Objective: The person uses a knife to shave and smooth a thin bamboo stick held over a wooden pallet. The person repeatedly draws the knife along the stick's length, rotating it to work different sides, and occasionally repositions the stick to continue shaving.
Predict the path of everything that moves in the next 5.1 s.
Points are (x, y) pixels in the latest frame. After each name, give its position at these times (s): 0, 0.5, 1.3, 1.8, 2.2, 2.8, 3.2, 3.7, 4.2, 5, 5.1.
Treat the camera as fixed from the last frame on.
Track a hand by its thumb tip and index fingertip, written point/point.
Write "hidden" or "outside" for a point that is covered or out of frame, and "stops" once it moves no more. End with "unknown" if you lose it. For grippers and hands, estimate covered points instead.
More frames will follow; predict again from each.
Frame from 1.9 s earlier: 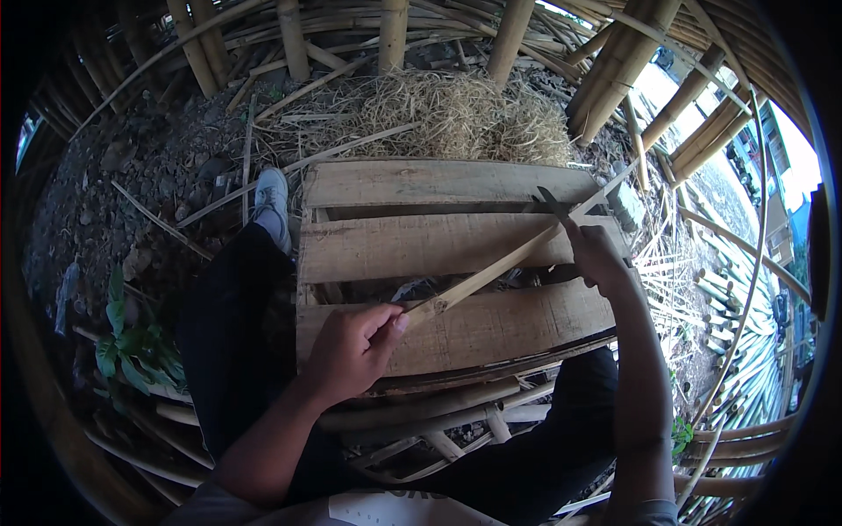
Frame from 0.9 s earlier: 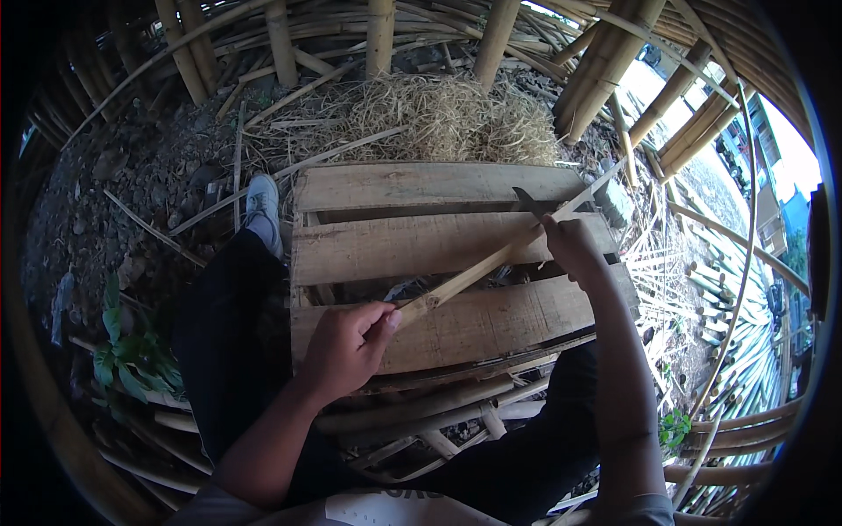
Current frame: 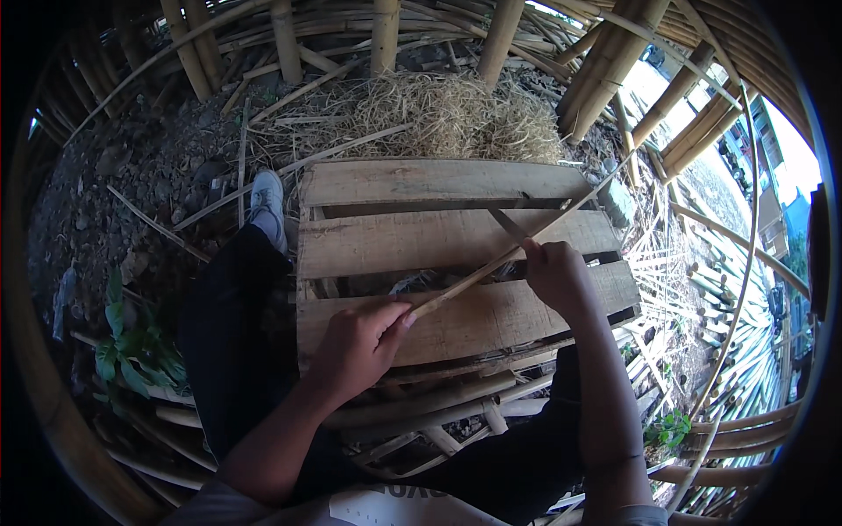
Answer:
knife with pink handle: (521, 237) (501, 255) (479, 269) (492, 249) (474, 259) (508, 246) (470, 262) (513, 234) (513, 256) (475, 281) (493, 263)
right hand: (517, 246)/(525, 275) (519, 255)/(524, 282) (495, 267)/(506, 295) (500, 257)/(509, 289) (492, 264)/(499, 293) (506, 253)/(514, 283) (466, 270)/(487, 302) (500, 247)/(512, 274) (528, 259)/(530, 279) (492, 287)/(493, 309) (497, 279)/(500, 311)

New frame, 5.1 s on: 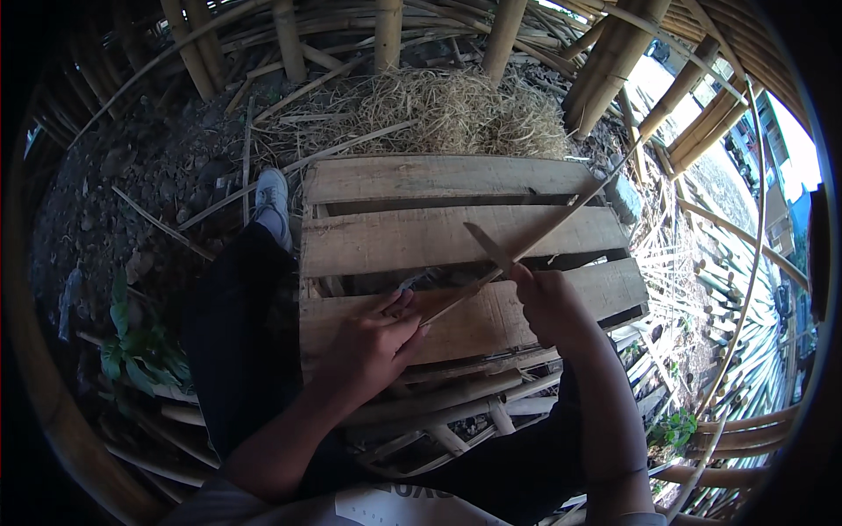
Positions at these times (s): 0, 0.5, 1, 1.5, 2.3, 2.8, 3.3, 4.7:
thin bamboo stick: (518, 258) (518, 259) (533, 266) (532, 266) (533, 267) (534, 263) (533, 265) (542, 255)
knife with pink handle: (504, 260) (491, 273) (521, 269) (497, 288) (497, 291) (497, 282) (488, 284) (524, 252)
left hand: (423, 330)/(417, 317) (422, 330)/(419, 315) (445, 349)/(439, 340) (440, 347)/(438, 331) (439, 345)/(437, 328) (442, 346)/(436, 328) (443, 349)/(437, 332) (443, 351)/(436, 342)
right hand: (508, 277)/(510, 310) (518, 288)/(519, 309) (535, 273)/(538, 274) (526, 291)/(530, 302) (509, 302)/(522, 327) (502, 295)/(514, 326) (495, 300)/(508, 296) (524, 257)/(539, 282)

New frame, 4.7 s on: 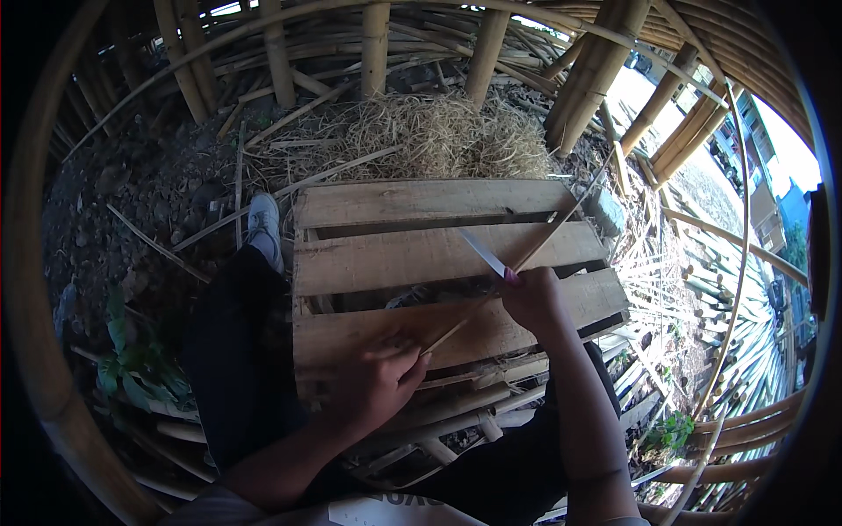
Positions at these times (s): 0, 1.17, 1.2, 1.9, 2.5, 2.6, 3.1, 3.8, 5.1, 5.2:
thin bamboo stick: (514, 270) (385, 317) (389, 319) (314, 190) (352, 244) (350, 232) (345, 264) (332, 323) (331, 336) (334, 335)
knife with pink handle: (500, 268) (459, 378) (463, 380) (501, 286) (516, 309) (493, 334) (473, 327) (441, 285) (488, 263) (504, 258)
left hand: (424, 363)/(418, 355) (377, 322)/(382, 311) (383, 328)/(386, 317) (367, 171)/(360, 182) (418, 227)/(398, 225) (417, 206)/(396, 205) (417, 240)/(396, 248) (396, 309)/(371, 316) (408, 308)/(385, 317) (411, 307)/(388, 318)
right hand: (500, 272)/(516, 296) (474, 380)/(468, 367) (478, 382)/(471, 368) (544, 336)/(517, 289) (557, 356)/(529, 316) (547, 367)/(515, 330) (503, 367)/(496, 328) (448, 294)/(466, 310) (511, 265)/(513, 282) (505, 270)/(509, 285)

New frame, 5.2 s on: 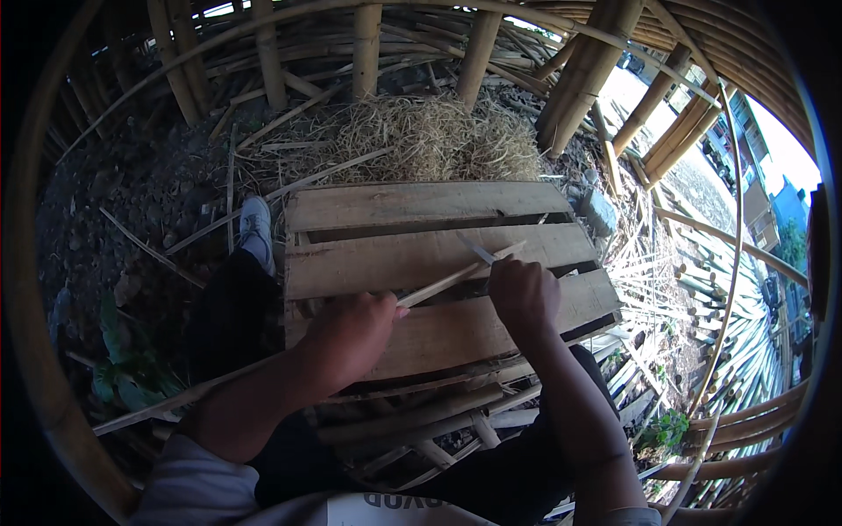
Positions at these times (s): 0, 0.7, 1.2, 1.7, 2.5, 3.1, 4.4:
knife with pink handle: (491, 259) (495, 258) (441, 285) (461, 275) (488, 255) (485, 271) (487, 249)
left hand: (399, 311)/(375, 322) (401, 310)/(377, 321) (395, 312)/(373, 321) (395, 313)/(372, 322) (396, 312)/(373, 322) (390, 328)/(366, 338) (414, 307)/(401, 305)
right hand: (492, 271)/(496, 286) (504, 259)/(510, 282) (465, 297)/(469, 303) (479, 288)/(486, 293) (495, 267)/(506, 277) (487, 281)/(499, 303) (471, 259)/(480, 284)

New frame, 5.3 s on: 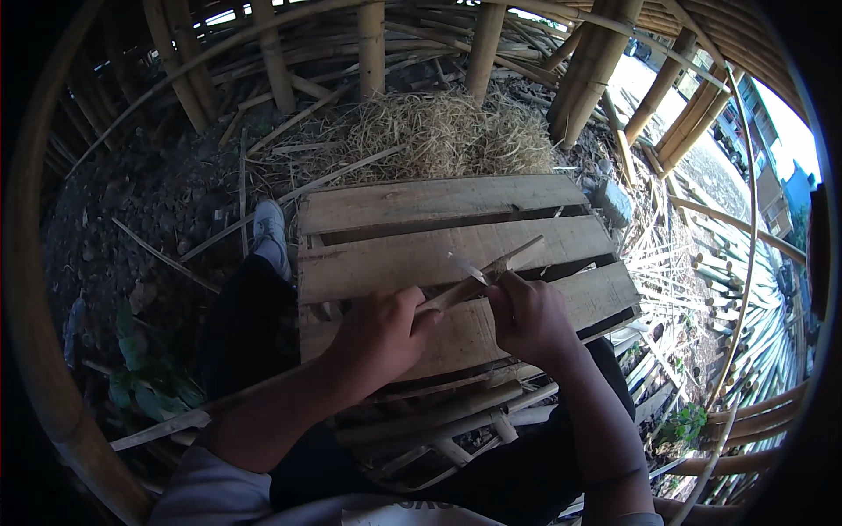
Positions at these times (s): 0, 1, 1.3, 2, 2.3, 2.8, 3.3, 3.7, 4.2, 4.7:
thin bamboo stick: (339, 351) (322, 367) (321, 364) (319, 361) (324, 374) (336, 373) (333, 374) (332, 374) (332, 374) (326, 331)
knife with pink handle: (483, 277) (454, 312) (479, 297) (481, 296) (488, 309) (451, 329) (466, 322) (494, 305) (486, 317) (506, 260)
left hand: (439, 316)/(414, 315) (424, 329)/(399, 344) (422, 327)/(395, 343) (420, 323)/(395, 342) (430, 341)/(401, 360) (436, 339)/(406, 354) (437, 339)/(406, 356) (439, 336)/(411, 355) (436, 337)/(404, 357) (404, 285)/(386, 310)
right hand: (491, 290)/(503, 296) (456, 332)/(470, 337) (472, 311)/(483, 315) (487, 312)/(495, 315) (503, 320)/(511, 328) (474, 337)/(491, 347) (490, 329)/(504, 337) (482, 330)/(500, 338) (494, 332)/(514, 343) (517, 267)/(523, 292)

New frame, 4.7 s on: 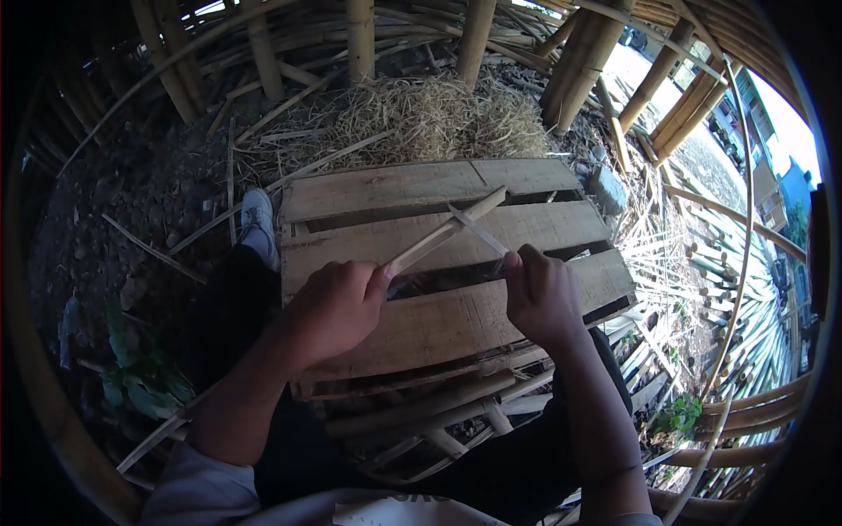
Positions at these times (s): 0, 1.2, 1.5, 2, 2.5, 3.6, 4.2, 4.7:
thin bamboo stick: (311, 321) (303, 333) (302, 335) (299, 336) (304, 333) (299, 338) (292, 326) (299, 328)
knife with pink handle: (497, 246) (534, 216) (465, 238) (463, 232) (469, 238) (502, 230) (467, 239) (518, 219)
left hand: (391, 271)/(372, 298) (395, 275)/(375, 296) (403, 278)/(381, 298) (402, 276)/(379, 299) (407, 274)/(383, 299) (405, 280)/(380, 305) (398, 275)/(372, 309) (401, 272)/(371, 316)
right hand: (509, 253)/(516, 279) (543, 210)/(540, 242) (474, 245)/(489, 262) (471, 238)/(487, 251) (465, 244)/(480, 252) (512, 233)/(527, 249) (475, 248)/(487, 250) (514, 229)/(524, 253)

